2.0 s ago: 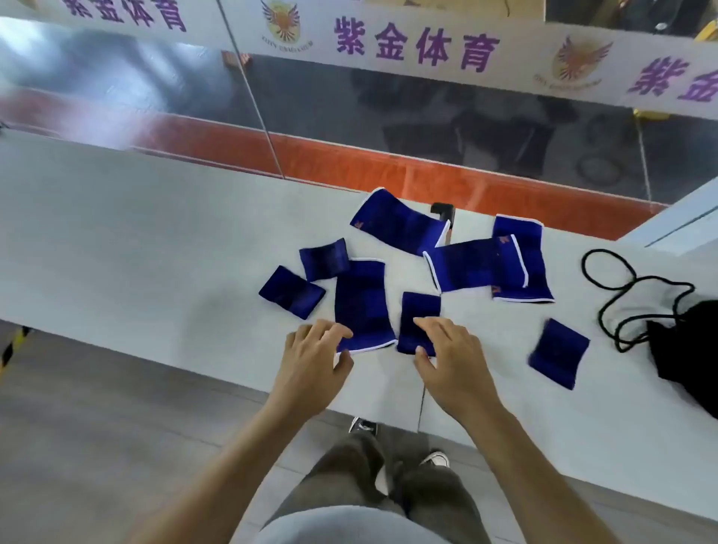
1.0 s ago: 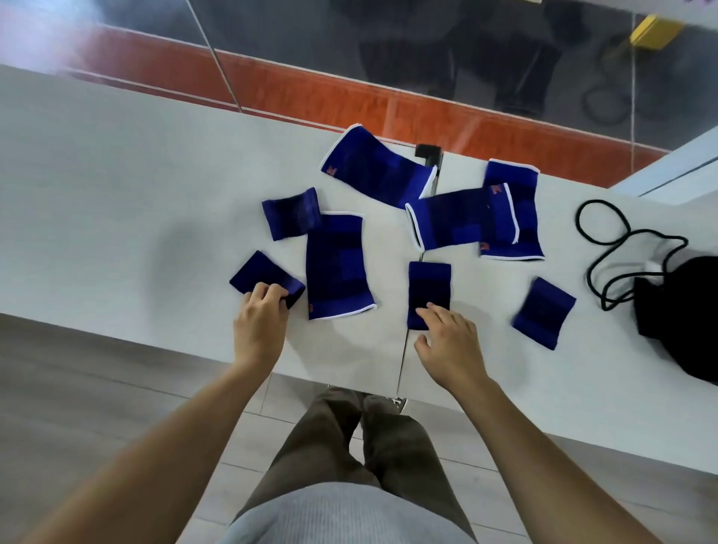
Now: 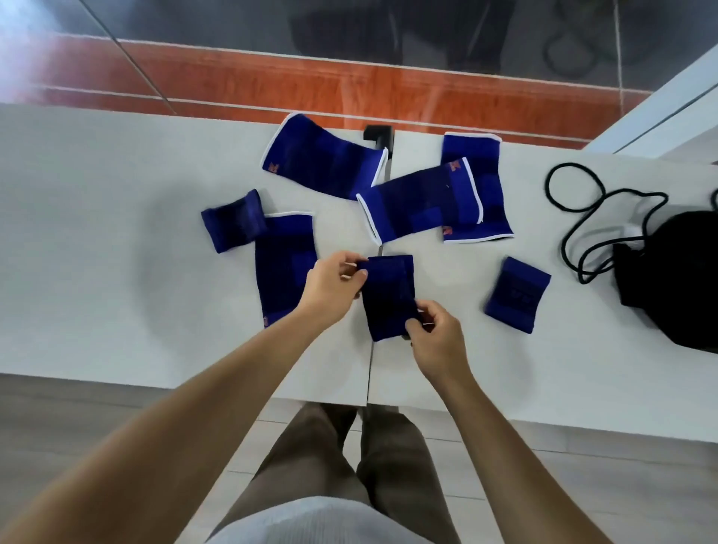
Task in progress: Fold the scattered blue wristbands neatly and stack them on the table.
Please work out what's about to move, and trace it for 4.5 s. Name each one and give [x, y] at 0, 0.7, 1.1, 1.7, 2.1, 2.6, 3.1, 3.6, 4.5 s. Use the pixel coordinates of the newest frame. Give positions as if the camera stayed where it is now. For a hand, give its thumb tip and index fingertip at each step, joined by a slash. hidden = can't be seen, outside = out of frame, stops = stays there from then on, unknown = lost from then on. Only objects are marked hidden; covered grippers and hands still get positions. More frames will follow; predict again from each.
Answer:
small blue wristband: [388, 296] [400, 287] [402, 291] [405, 308] [409, 318] [410, 308] [406, 301] [407, 302] [453, 282]
small blue wristband: hidden hidden hidden [406, 343] [410, 344] [409, 311] [406, 303] [407, 303] [452, 284]
left hand: [360, 272]/[363, 263] [372, 266]/[377, 259] [370, 288]/[380, 269] [374, 348]/[387, 323] [389, 345]/[388, 331] [391, 301]/[390, 289] [383, 294]/[382, 290] [383, 296]/[380, 290] [437, 326]/[445, 284]
right hand: [411, 317]/[410, 299] [411, 317]/[418, 311] [421, 307]/[433, 300] [423, 326]/[421, 320] [415, 349]/[415, 326] [420, 309]/[421, 295] [418, 297]/[419, 280] [422, 346]/[413, 310] [501, 339]/[521, 306]

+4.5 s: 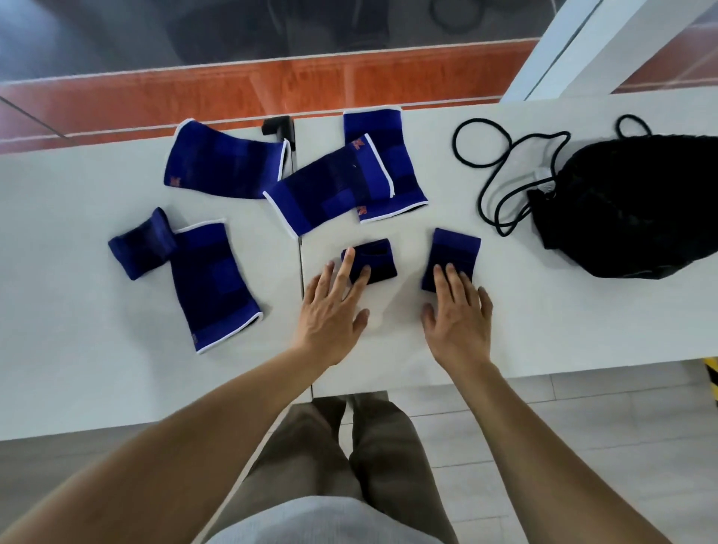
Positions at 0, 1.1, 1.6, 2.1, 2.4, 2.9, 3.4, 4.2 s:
small blue wristband: [370, 261] [446, 234] stops
small blue wristband: [370, 264] [446, 237] stops
small blue wristband: [451, 260] [382, 284] [357, 273] [357, 273] [357, 273] [357, 273] [357, 273] hidden
small blue wristband: [142, 243] [142, 243] [141, 243] [144, 286] [176, 340] [186, 350] [277, 335] [357, 273]
left hand: [366, 308]/[366, 265] [318, 303]/[323, 269] [178, 283]/[163, 251] [178, 332]/[162, 305] [163, 362]/[152, 339] [158, 364]/[149, 343] [251, 335]/[253, 315] [337, 252]/[338, 245]
right hand: [432, 307]/[446, 271] [374, 332]/[376, 299] [341, 320]/[343, 288] [244, 349]/[232, 314] [242, 328]/[237, 296] [244, 344]/[235, 318] [301, 331]/[298, 317] [384, 287]/[386, 286]

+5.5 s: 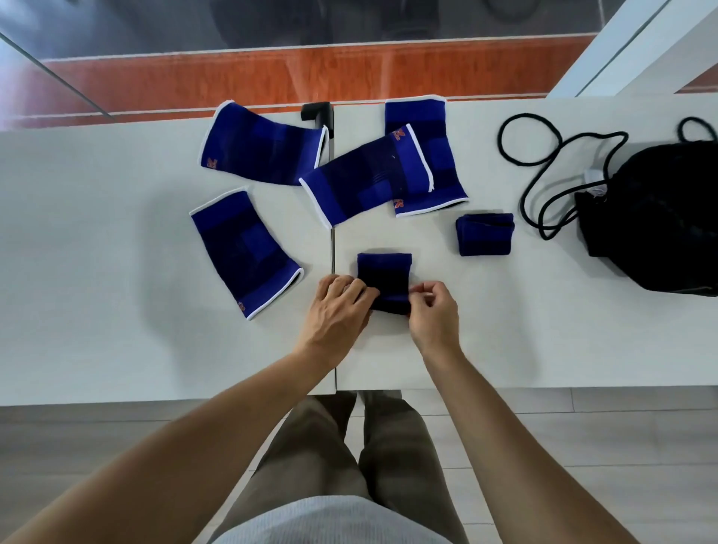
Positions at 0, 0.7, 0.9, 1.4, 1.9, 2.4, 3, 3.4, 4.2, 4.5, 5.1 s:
small blue wristband: [389, 308] [385, 276] [382, 275] [385, 271] [442, 289] [496, 281] stops
small blue wristband: [385, 282] [385, 273] [382, 273] [385, 269] [443, 287] [496, 278] stops
long blue band with white trim: [243, 252] [243, 252] [243, 252] [243, 252] [243, 252] [243, 252] [243, 252] [274, 269] [297, 294] [254, 280] [236, 234]
left hand: [365, 306]/[370, 289] [368, 271]/[371, 255] [366, 265]/[371, 251] [369, 267]/[371, 253] [435, 286]/[435, 275] [484, 269]/[488, 257] [281, 311]/[275, 287] [299, 349]/[298, 311] [257, 267]/[261, 274] [230, 210]/[231, 221] [289, 301]/[270, 261]
right hand: [415, 294]/[415, 286] [404, 275]/[401, 259] [406, 271]/[396, 250] [407, 269]/[406, 244] [451, 319]/[453, 287] [496, 330]/[496, 289] [487, 327]/[499, 290] [382, 326]/[370, 310] [335, 350]/[333, 339] [317, 316]/[309, 310] [328, 226]/[341, 195]

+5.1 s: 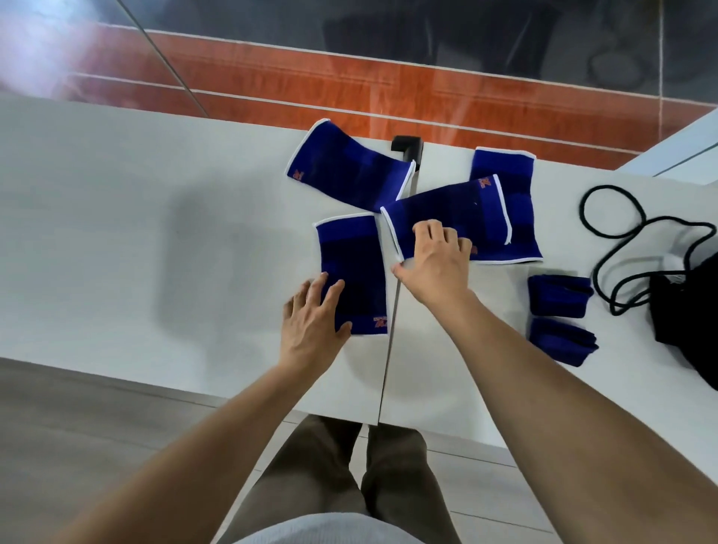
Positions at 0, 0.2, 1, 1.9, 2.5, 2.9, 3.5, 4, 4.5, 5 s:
long blue band with white trim: [355, 274] [355, 274] [355, 274] hidden hidden hidden [383, 376] [409, 379] [406, 338] [411, 329]
long blue band with white trim: [447, 215] [447, 212] [410, 294] [356, 280] [352, 282] [351, 280] [385, 313] [406, 337] [404, 331] [409, 324]
left hand: [348, 324]/[337, 281] [349, 322]/[338, 280] [394, 274]/[403, 267] [337, 228]/[350, 224] [331, 227]/[339, 223] [327, 326]/[338, 306] [354, 373]/[363, 345] [385, 383]/[389, 368] [373, 334]/[376, 305] [392, 324]/[391, 305]
right hand: [400, 259]/[419, 231] [418, 252]/[421, 233] [432, 311]/[438, 284] [390, 315]/[388, 317] [375, 316]/[385, 326] [385, 327]/[392, 332] [418, 359]/[416, 352] [432, 377]/[433, 354] [435, 326]/[438, 329] [436, 314]/[443, 319]

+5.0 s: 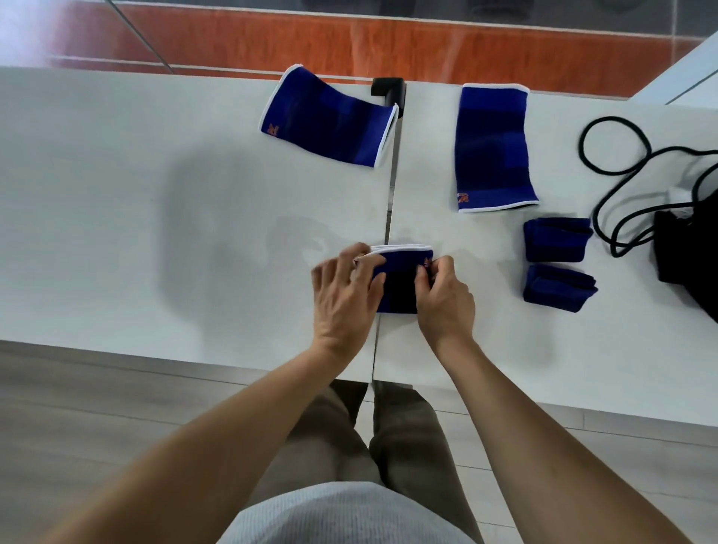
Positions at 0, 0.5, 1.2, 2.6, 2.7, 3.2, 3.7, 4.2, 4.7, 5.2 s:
long blue band with white trim: [397, 282] [394, 269] [298, 213] [266, 217] stops
long blue band with white trim: [397, 278] [394, 267] [297, 211] [266, 215] stops
long blue band with white trim: [494, 148] [494, 148] [494, 148] [409, 254] [416, 232] [439, 241] [458, 218] stops
long blue band with white trim: [328, 119] [328, 119] [328, 119] [328, 119] [328, 119] [328, 119] [328, 119] [328, 115] [365, 199] [407, 287]
left hand: [378, 279]/[376, 259] [370, 296]/[396, 256] [299, 234]/[305, 205] [385, 195]/[379, 196] [399, 177]/[398, 178] [417, 290]/[428, 249] [447, 250]/[443, 222] [370, 186]/[361, 144] [378, 239]/[377, 240] [417, 251]/[436, 209]
right hand: [425, 267]/[434, 272] [423, 290]/[422, 266] [406, 231]/[420, 195] [437, 316]/[436, 307] [448, 303]/[444, 294] [435, 316]/[445, 287] [453, 296]/[457, 257] [454, 299]/[459, 256] [439, 303]/[456, 255] [418, 291]/[412, 287]

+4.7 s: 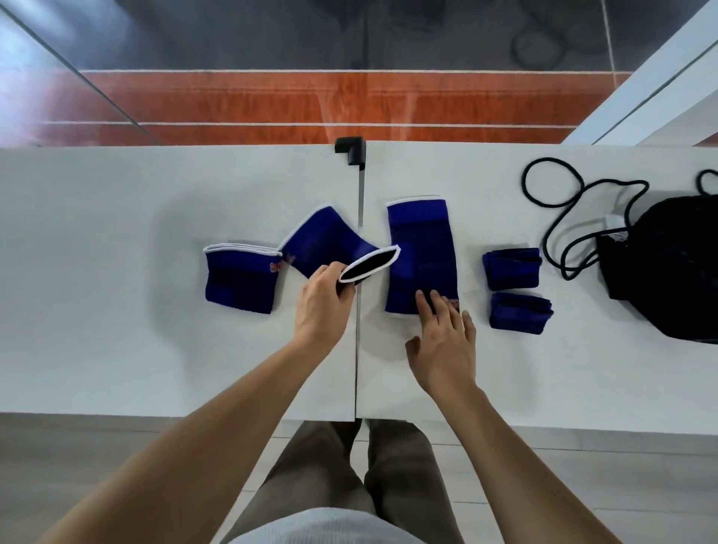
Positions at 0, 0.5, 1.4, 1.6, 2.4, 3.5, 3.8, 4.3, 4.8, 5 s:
long blue band with white trim: [422, 256] [422, 256] hidden hidden hidden [408, 343] [399, 321] [400, 304] [407, 306] [408, 316]
long blue band with white trim: [334, 246] [377, 327] [422, 265] [427, 249] [425, 257] [400, 304] [400, 298] [401, 301] [407, 303] [408, 313]
left hand: [348, 282]/[348, 283] [380, 293]/[392, 255] [399, 193]/[403, 199] [409, 179]/[410, 187] [394, 204]/[394, 198] [386, 355]/[388, 336] [380, 338]/[374, 317] [372, 277]/[359, 288] [370, 286]/[368, 299] [368, 300]/[376, 300]
right hand: [413, 337]/[423, 291] [388, 328]/[383, 325] [446, 308]/[443, 308] [456, 303]/[454, 307] [452, 305]/[461, 310] [427, 350]/[430, 327] [434, 321]/[430, 320] [432, 293]/[436, 306] [430, 309]/[441, 299] [434, 314]/[440, 308]

